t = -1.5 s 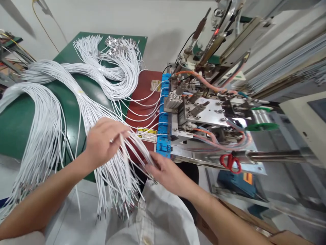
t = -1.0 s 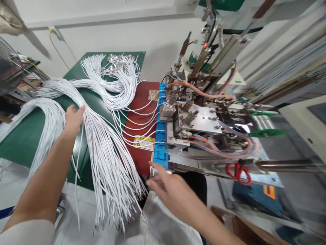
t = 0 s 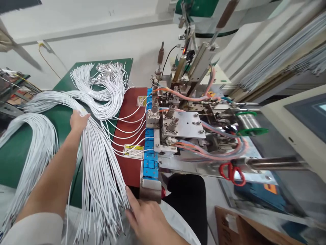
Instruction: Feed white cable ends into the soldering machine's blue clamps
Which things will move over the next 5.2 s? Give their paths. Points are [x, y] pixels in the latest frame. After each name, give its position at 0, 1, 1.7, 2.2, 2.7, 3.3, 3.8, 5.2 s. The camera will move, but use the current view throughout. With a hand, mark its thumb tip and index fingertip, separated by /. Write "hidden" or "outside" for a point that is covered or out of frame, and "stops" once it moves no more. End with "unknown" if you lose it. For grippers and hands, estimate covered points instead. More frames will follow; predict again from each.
white cable: hidden hidden [136, 187] [158, 178] [151, 171] [149, 170] [149, 173] [148, 165]
right hand: [129, 209]/[128, 186] [164, 200]/[159, 200] [175, 188]/[169, 187] [177, 170]/[170, 170] [166, 169]/[163, 168] [162, 167]/[161, 172] [164, 172]/[163, 177] [165, 165]/[162, 169]

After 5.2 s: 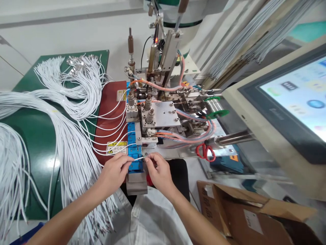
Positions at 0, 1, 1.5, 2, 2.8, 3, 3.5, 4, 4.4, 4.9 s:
white cable: [130, 161] [127, 159] [123, 148] stops
white cable: hidden hidden [109, 187] [129, 166] [126, 165] [125, 164] [124, 165] [124, 165] [125, 164] [129, 161]
left hand: [130, 162]/[135, 161] [127, 159]/[133, 159] [119, 197]/[114, 198] [134, 167]/[139, 159] [133, 162]/[137, 166] [133, 161]/[136, 166] [132, 163]/[135, 163] [133, 163]/[134, 164] [134, 162]/[135, 163] [130, 161]/[137, 160]
right hand: [148, 158]/[145, 162] [145, 152]/[147, 163] [163, 153]/[158, 161] [145, 166]/[142, 167] [140, 161]/[137, 163] [139, 160]/[136, 162] [138, 160]/[136, 163] [139, 162]/[136, 167] [140, 159]/[136, 162] [146, 158]/[145, 161]

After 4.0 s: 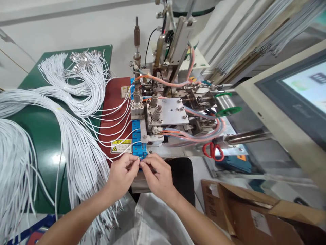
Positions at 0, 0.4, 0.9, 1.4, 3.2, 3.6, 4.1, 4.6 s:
white cable: [130, 163] [131, 162] [134, 159] [133, 158] [127, 146] stops
white cable: hidden hidden hidden hidden [119, 181] [131, 181] [134, 171] [135, 166]
left hand: [138, 161]/[139, 162] [139, 161]/[140, 161] [135, 159]/[142, 158] [135, 157]/[138, 160] [121, 189]/[120, 193] [134, 177]/[132, 183] [135, 171]/[139, 169] [139, 168]/[144, 161]
right hand: [145, 161]/[142, 166] [145, 157]/[142, 161] [152, 156]/[150, 160] [152, 157]/[151, 159] [168, 150]/[164, 158] [165, 157]/[159, 164] [147, 179]/[144, 178] [148, 167]/[145, 168]

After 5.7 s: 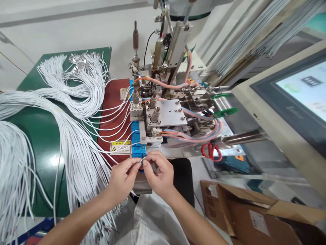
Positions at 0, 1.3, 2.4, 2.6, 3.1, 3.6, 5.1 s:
white cable: [131, 165] [132, 164] [132, 157] [131, 158] [129, 151] [127, 147] [127, 147]
white cable: hidden hidden hidden hidden hidden [132, 175] [131, 162]
left hand: [138, 164]/[143, 162] [139, 163]/[140, 158] [133, 157]/[138, 160] [133, 157]/[138, 160] [132, 162]/[136, 157] [131, 173]/[132, 177] [139, 160]/[143, 160]
right hand: [145, 160]/[144, 165] [146, 161]/[143, 162] [151, 154]/[150, 160] [149, 152]/[151, 162] [162, 149]/[157, 156] [164, 159]/[158, 166] [146, 159]/[144, 159]

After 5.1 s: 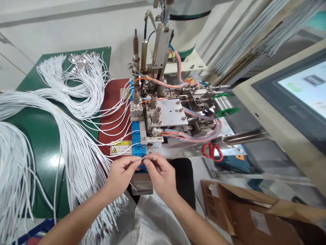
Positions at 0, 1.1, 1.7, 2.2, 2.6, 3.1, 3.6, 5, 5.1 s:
white cable: [131, 163] [130, 164] [130, 164] [132, 163] [136, 158] [134, 158] [134, 159] [127, 148] [127, 148]
white cable: [129, 182] [130, 183] [130, 183] [130, 182] [130, 182] [130, 183] [131, 184] [135, 166] [135, 166]
left hand: [139, 161]/[143, 161] [140, 163]/[141, 163] [140, 163]/[140, 163] [141, 163]/[142, 159] [134, 158]/[141, 158] [132, 157]/[138, 159] [131, 159]/[138, 159] [140, 166]/[145, 163] [138, 164]/[143, 161]
right hand: [147, 160]/[145, 160] [143, 161]/[143, 165] [146, 162]/[144, 170] [147, 161]/[145, 165] [152, 157]/[150, 161] [151, 157]/[151, 162] [150, 152]/[152, 163] [149, 161]/[146, 164] [150, 160]/[146, 161]

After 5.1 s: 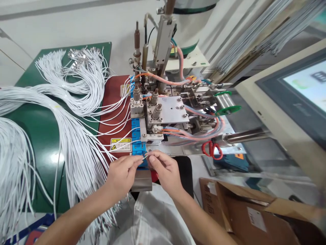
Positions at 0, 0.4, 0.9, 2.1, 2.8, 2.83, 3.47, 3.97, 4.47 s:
white cable: [134, 163] [134, 163] [131, 161] [133, 162] [132, 163] [132, 164] [133, 160] [134, 158] [133, 155]
left hand: [138, 161]/[143, 157] [139, 162]/[144, 157] [141, 160]/[143, 158] [140, 161]/[144, 161] [139, 162]/[143, 164] [140, 164]/[144, 166] [140, 160]/[142, 156] [137, 158]/[142, 155] [133, 154]/[138, 156]
right hand: [150, 157]/[146, 157] [147, 157]/[144, 159] [145, 155]/[142, 157] [147, 160]/[145, 163] [146, 161]/[146, 164] [146, 162]/[146, 166] [147, 157]/[145, 159] [153, 156]/[151, 160] unknown

